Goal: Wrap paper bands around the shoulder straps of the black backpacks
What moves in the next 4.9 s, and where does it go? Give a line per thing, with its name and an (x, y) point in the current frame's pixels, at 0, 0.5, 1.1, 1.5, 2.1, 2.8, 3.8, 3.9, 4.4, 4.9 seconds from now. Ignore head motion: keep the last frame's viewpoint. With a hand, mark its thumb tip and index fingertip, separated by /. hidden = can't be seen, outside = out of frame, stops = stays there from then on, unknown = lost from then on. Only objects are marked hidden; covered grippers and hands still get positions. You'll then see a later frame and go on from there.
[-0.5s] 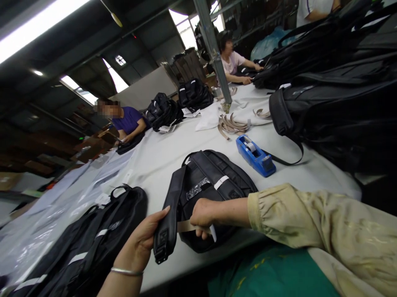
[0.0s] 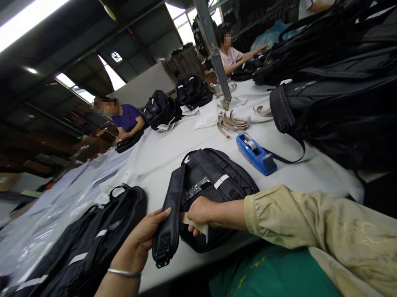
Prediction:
black backpack: (211, 196) (212, 196) (205, 202) (203, 205) (203, 206) (199, 213) (199, 211) (200, 210) (201, 210) (206, 206)
white paper band: (187, 219) (197, 224) (195, 219) (191, 217) (190, 215) (165, 224) (174, 219) (172, 222) (170, 220) (175, 219)
left hand: (174, 212)/(174, 213) (176, 217)/(178, 218) (179, 217)/(182, 218) (176, 218)/(181, 220) (175, 221)/(179, 222) (173, 221)/(180, 214) (175, 218)/(177, 230) (175, 218)/(179, 226) (174, 221)/(180, 225) (175, 219)/(181, 221)
right hand: (182, 222)/(185, 227) (184, 218)/(185, 224) (195, 221)/(193, 221) (198, 214)/(195, 219) (198, 209)/(195, 213) (165, 216)/(168, 216) (171, 215)/(170, 216) (167, 219)/(157, 221) (173, 223)/(177, 221) (178, 221)/(173, 219)

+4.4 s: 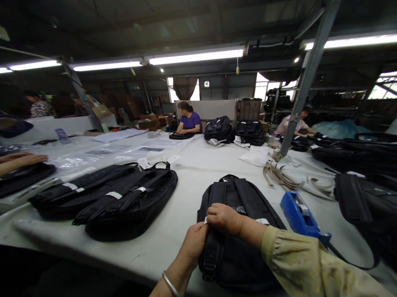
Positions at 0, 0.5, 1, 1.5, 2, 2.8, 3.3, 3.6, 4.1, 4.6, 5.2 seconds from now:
black backpack: (239, 233) (245, 232) (244, 233) (243, 230) (242, 228) (242, 230) (239, 230) (242, 232) (244, 231) (247, 225) (249, 231)
white paper band: (207, 220) (211, 223) (218, 225) (217, 225) (216, 224) (220, 229) (222, 231) (218, 227) (214, 224) (219, 225) (219, 226)
right hand: (209, 224)/(210, 226) (212, 227)/(208, 221) (245, 235)/(238, 221) (321, 219)/(320, 226) (331, 242)/(329, 246) (225, 228)/(227, 232) (222, 230)/(232, 234) (227, 232)/(232, 238) (225, 222)/(228, 234) (221, 227)/(226, 233) (224, 224)/(229, 235)

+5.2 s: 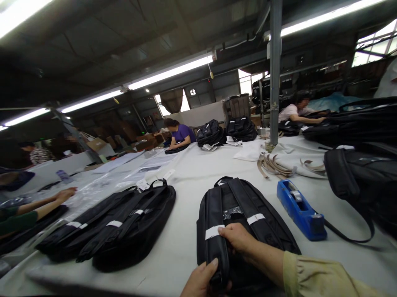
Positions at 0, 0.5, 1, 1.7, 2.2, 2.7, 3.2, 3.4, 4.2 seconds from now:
black backpack: (242, 231) (241, 231) (242, 226) (243, 228) (241, 231) (240, 233) (243, 227) (242, 232) (239, 219)
white paper band: (214, 232) (215, 232) (217, 233) (226, 233) (224, 232) (222, 230) (228, 225) (228, 225) hidden
left hand: (218, 257)/(222, 264) (221, 263)/(221, 263) (223, 268)/(231, 280) (239, 286)/(231, 262) (217, 265)/(211, 256) unknown
right hand: (219, 229)/(224, 239) (213, 233)/(213, 236) (220, 224)/(219, 224) (270, 242)/(262, 230) (219, 238)/(208, 239) (242, 243)/(223, 236) (271, 236)/(273, 220) (269, 258)/(264, 224) (263, 232)/(260, 230)

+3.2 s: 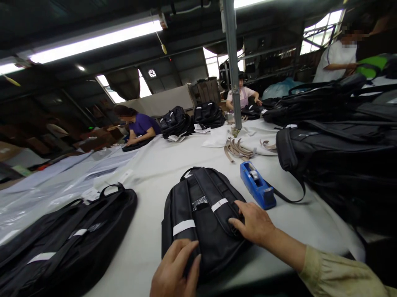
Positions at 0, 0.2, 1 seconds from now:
black backpack: (203, 221) (204, 225) (201, 213)
left hand: (198, 258)/(199, 244) (210, 233)/(225, 210) (218, 208)/(226, 201)
right hand: (232, 220)/(234, 204) (231, 240)/(226, 211) (223, 220)/(221, 218)

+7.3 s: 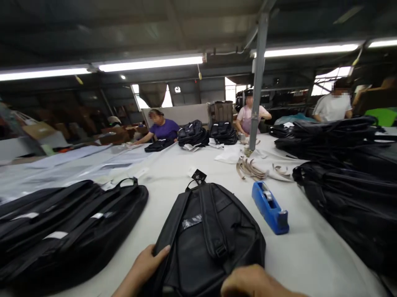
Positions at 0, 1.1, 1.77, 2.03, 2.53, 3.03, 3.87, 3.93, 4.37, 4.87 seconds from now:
black backpack: (208, 239) (206, 233) (203, 232) (203, 230) (205, 228) (203, 223) (204, 225) (203, 224) (204, 225) (204, 228)
left hand: (172, 245)/(165, 248) (187, 283)/(207, 257) (167, 272)/(191, 254) (171, 276)/(191, 256) (223, 262)/(225, 248) (214, 251)/(220, 252) (221, 247)/(224, 250) (221, 246)/(224, 248) (217, 243)/(221, 236) (220, 259)/(226, 248)

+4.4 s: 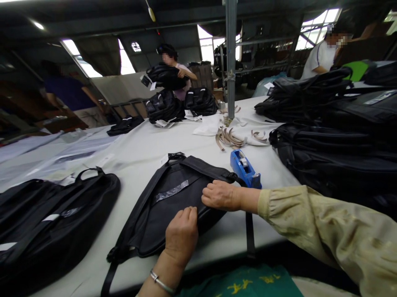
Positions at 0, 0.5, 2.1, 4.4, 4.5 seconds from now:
black backpack: (177, 205) (179, 206) (186, 201) (186, 182) (184, 180)
left hand: (192, 218)/(197, 210) (197, 229)/(203, 218) (188, 230)/(196, 216) (173, 185)/(178, 182) (169, 174)/(169, 172)
right hand: (208, 202)/(208, 202) (216, 201)/(214, 200) (216, 219)/(207, 214) (185, 163)/(191, 159) (185, 163)/(192, 159)

